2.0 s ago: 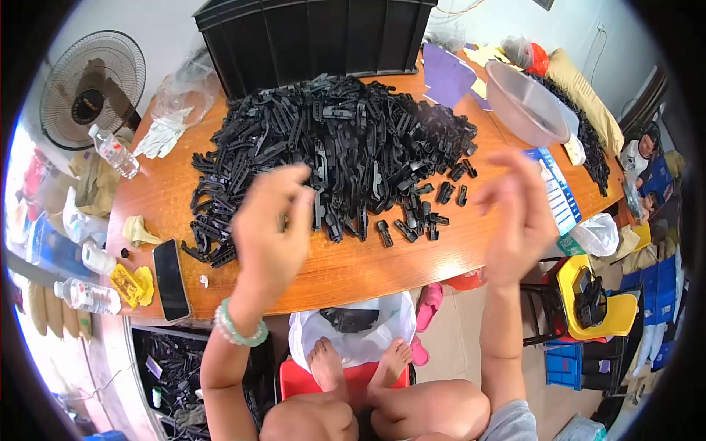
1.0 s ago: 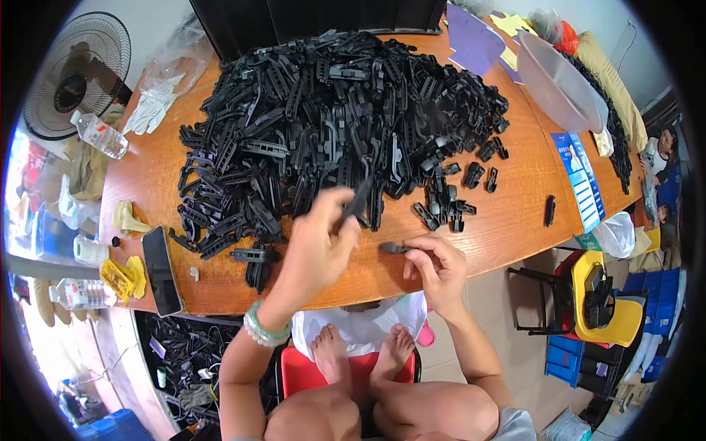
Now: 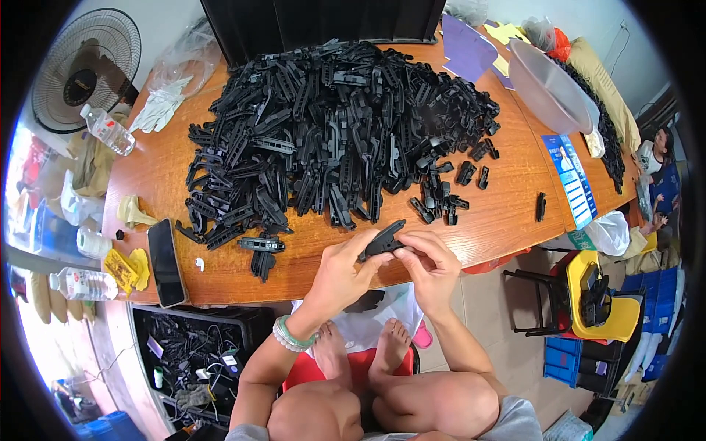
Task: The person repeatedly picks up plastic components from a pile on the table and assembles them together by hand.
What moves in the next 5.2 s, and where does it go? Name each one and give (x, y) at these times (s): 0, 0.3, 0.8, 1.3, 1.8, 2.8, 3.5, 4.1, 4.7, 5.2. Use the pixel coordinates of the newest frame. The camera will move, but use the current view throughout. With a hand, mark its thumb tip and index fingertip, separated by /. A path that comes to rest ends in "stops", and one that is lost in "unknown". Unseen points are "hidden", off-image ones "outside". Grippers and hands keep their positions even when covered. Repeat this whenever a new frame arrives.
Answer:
long black plastic lever: (382, 238) (387, 250) (393, 252) (395, 255) (384, 289) hidden hidden hidden hidden hidden
small black plastic clip: (389, 247) (399, 256) (403, 255) (404, 257) (394, 283) hidden hidden hidden hidden hidden
long black plastic lever: hidden hidden hidden hidden hidden (371, 219) (378, 222) (391, 258) (391, 276) (391, 273)
small black plastic clip: (421, 209) (421, 209) (421, 209) (421, 209) (421, 209) (378, 246) (413, 247) (399, 266) (400, 281) (401, 274)
left hand: (386, 256)/(385, 230) (389, 267)/(386, 238) (393, 266)/(392, 241) (392, 267)/(394, 244) (369, 233)/(369, 216) (375, 195)/(375, 173) (368, 233)/(373, 213) (399, 278)/(400, 245) (392, 291)/(392, 258) (396, 292)/(392, 266)
right hand: (395, 254)/(400, 235) (401, 257)/(400, 230) (401, 257)/(402, 238) (403, 260)/(405, 240) (392, 286)/(388, 275) (387, 250)/(383, 238) (416, 254)/(413, 240) (407, 271)/(407, 255) (397, 285)/(402, 253) (404, 275)/(402, 255)

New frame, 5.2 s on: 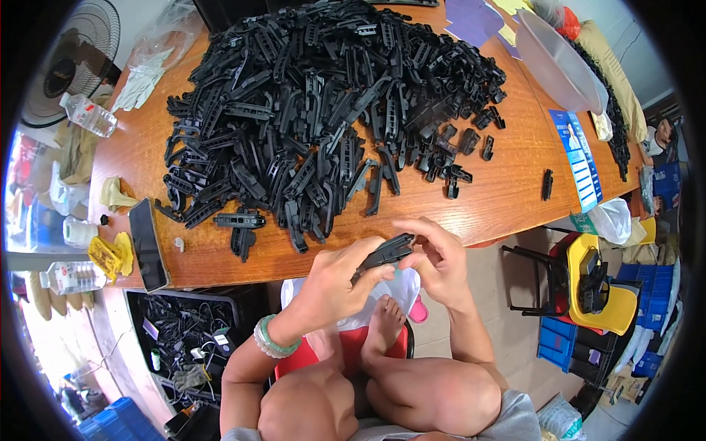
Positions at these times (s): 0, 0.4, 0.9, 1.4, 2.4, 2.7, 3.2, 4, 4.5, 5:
long black plastic lever: (385, 251) (376, 285) hidden hidden hidden hidden hidden hidden hidden hidden
small black plastic clip: (396, 255) (390, 278) hidden hidden hidden hidden hidden hidden hidden hidden
long black plastic lever: (373, 192) (373, 192) (375, 178) (383, 199) (391, 248) (389, 249) (395, 250) hidden hidden hidden
small black plastic clip: hidden (452, 186) (453, 184) (417, 219) (404, 255) (402, 256) (408, 250) hidden hidden hidden
long black plastic lever: hidden hidden hidden hidden hidden hidden (362, 175) (369, 169) (377, 170) (405, 228)
small black plastic clip: hidden (460, 174) (463, 176) (434, 200) (434, 200) (434, 200) (434, 200) (431, 199) (436, 215) (414, 239)
left hand: (390, 274)/(385, 244) (372, 244)/(369, 223) (372, 214)/(387, 195) (380, 221)/(374, 202) (393, 269)/(392, 232) (395, 270)/(390, 237) (397, 264)/(398, 234) (362, 201)/(372, 182) (370, 171)/(372, 164) (409, 248)/(411, 215)
right hand: (399, 255)/(397, 232) (393, 273)/(384, 258) (465, 183)/(463, 167) (423, 225)/(424, 216) (406, 260)/(405, 224) (402, 260)/(400, 228) (408, 254)/(407, 232) (447, 208)/(441, 193) (437, 221)/(439, 206) (416, 243)/(419, 228)

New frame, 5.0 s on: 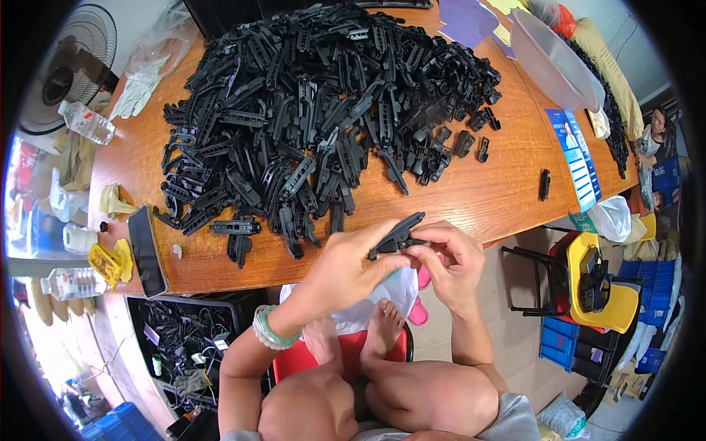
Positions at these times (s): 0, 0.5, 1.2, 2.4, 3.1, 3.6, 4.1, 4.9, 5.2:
long black plastic lever: (396, 234) (394, 251) (391, 252) hidden hidden hidden hidden hidden hidden
small black plastic clip: (406, 244) (401, 261) (402, 259) hidden hidden hidden hidden hidden hidden
long black plastic lever: (336, 216) (336, 216) (336, 216) (338, 228) (381, 215) (383, 237) (389, 243) (391, 253) (372, 286)
small black plastic clip: hidden hidden hidden hidden (460, 172) (393, 251) (398, 253) (402, 255) (387, 279)
left hand: (401, 253)/(403, 220) (392, 273)/(395, 234) (390, 271)/(390, 236) (333, 232)/(341, 220) (372, 224)/(365, 215) (378, 227)/(383, 216) (385, 268)/(383, 229) (389, 271)/(390, 239) (365, 261)/(366, 244)
right hand: (409, 247)/(411, 233) (400, 264)/(406, 229) (399, 262)/(401, 231) (401, 259)/(396, 247) (451, 184)/(454, 175) (401, 255)/(402, 239) (396, 255)/(404, 231) (398, 256)/(403, 235) (388, 281)/(386, 262)

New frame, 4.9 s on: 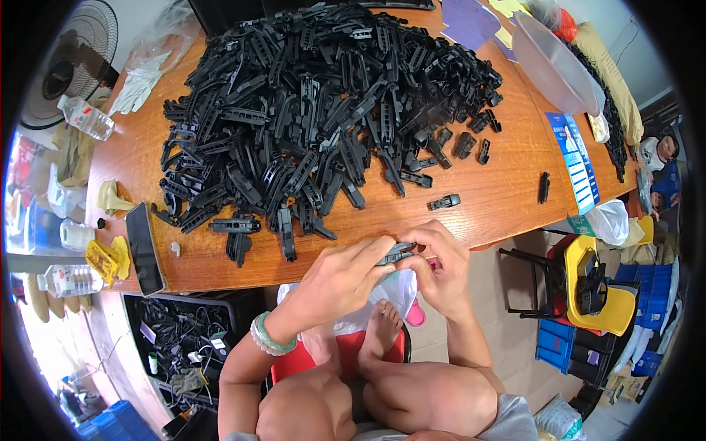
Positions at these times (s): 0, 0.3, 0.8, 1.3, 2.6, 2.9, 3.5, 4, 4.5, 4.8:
long black plastic lever: (394, 254) (373, 287) hidden hidden hidden hidden hidden hidden hidden hidden
small black plastic clip: (403, 256) (387, 280) hidden hidden hidden hidden hidden hidden hidden hidden
long black plastic lever: hidden (312, 193) (320, 174) (369, 204) (394, 260) (392, 259) (391, 256) (394, 256) (379, 260) (361, 295)
small black plastic clip: (443, 203) (443, 203) (439, 204) (408, 238) (407, 265) (405, 262) (403, 258) (407, 257) (391, 262) (377, 292)
left hand: (390, 272)/(391, 239) (366, 261)/(366, 245) (338, 195)/(330, 187) (365, 206)/(354, 199) (394, 280)/(394, 243) (391, 275)/(395, 243) (391, 273)/(395, 243) (392, 269)/(396, 240) (375, 232)/(385, 253) (353, 211)/(355, 201)
right hand: (398, 257)/(404, 236) (387, 281)/(386, 263) (446, 210)/(450, 197) (418, 235)/(414, 223) (402, 267)/(406, 237) (404, 263)/(408, 239) (400, 262)/(404, 239) (400, 260)/(406, 241) (393, 255)/(393, 277) (382, 290)/(395, 291)

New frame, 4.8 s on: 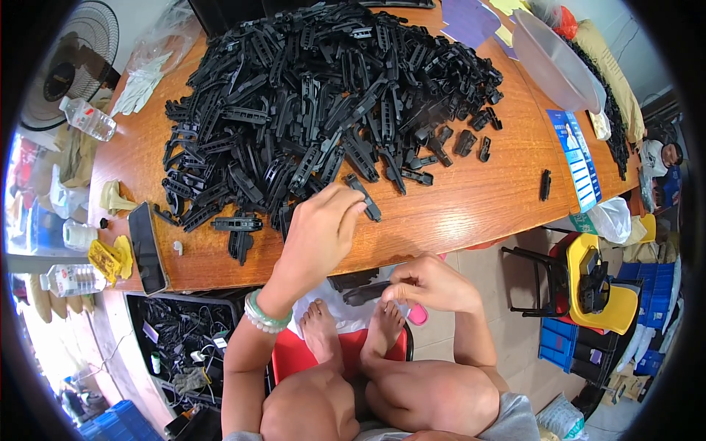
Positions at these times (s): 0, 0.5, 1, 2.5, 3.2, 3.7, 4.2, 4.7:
long black plastic lever: (365, 198) (371, 186) (391, 225) (400, 254) (381, 278) hidden hidden hidden
small black plastic clip: (417, 176) (425, 190) (399, 246) (415, 259) (405, 270) hidden hidden hidden
left hand: (357, 208)/(359, 199) (368, 191)/(366, 188) (385, 228)/(394, 215) (400, 273)/(399, 235) (387, 257)/(388, 232) (404, 147)/(409, 109) (398, 183)/(400, 143) (339, 171)/(338, 144)
right hand: (386, 287)/(399, 289) (425, 192)/(427, 179) (412, 250)/(407, 236) (413, 258)/(409, 233) (394, 274)/(392, 261) (492, 96)/(494, 84) (424, 117)/(428, 101) (425, 159)/(429, 142)

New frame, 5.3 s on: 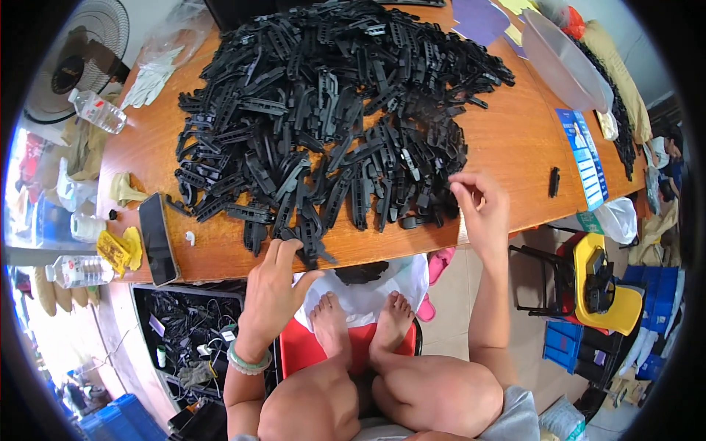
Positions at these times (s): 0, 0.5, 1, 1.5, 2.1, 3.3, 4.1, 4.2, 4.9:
long black plastic lever: (289, 238) (304, 227) (273, 243) (356, 260) (382, 254) (397, 265) (394, 263) (392, 263) hidden
small black plastic clip: hidden (441, 210) (442, 200) (376, 259) (391, 261) (407, 266) (406, 264) (404, 263) hidden
left hand: (313, 267)/(300, 245) (312, 237)/(299, 229) (271, 222)/(267, 224) (349, 252)/(359, 248) (381, 272)/(380, 238) (391, 281)/(390, 250) (390, 278)/(390, 249) (383, 280)/(385, 254) (323, 242)/(326, 234)
right hand: (454, 185)/(454, 179) (439, 217)/(445, 200) (445, 208)/(446, 193) (384, 264)/(380, 248) (395, 269)/(394, 252) (399, 274)/(401, 247) (400, 269)/(403, 249) (399, 271)/(401, 252) (422, 235)/(427, 221)

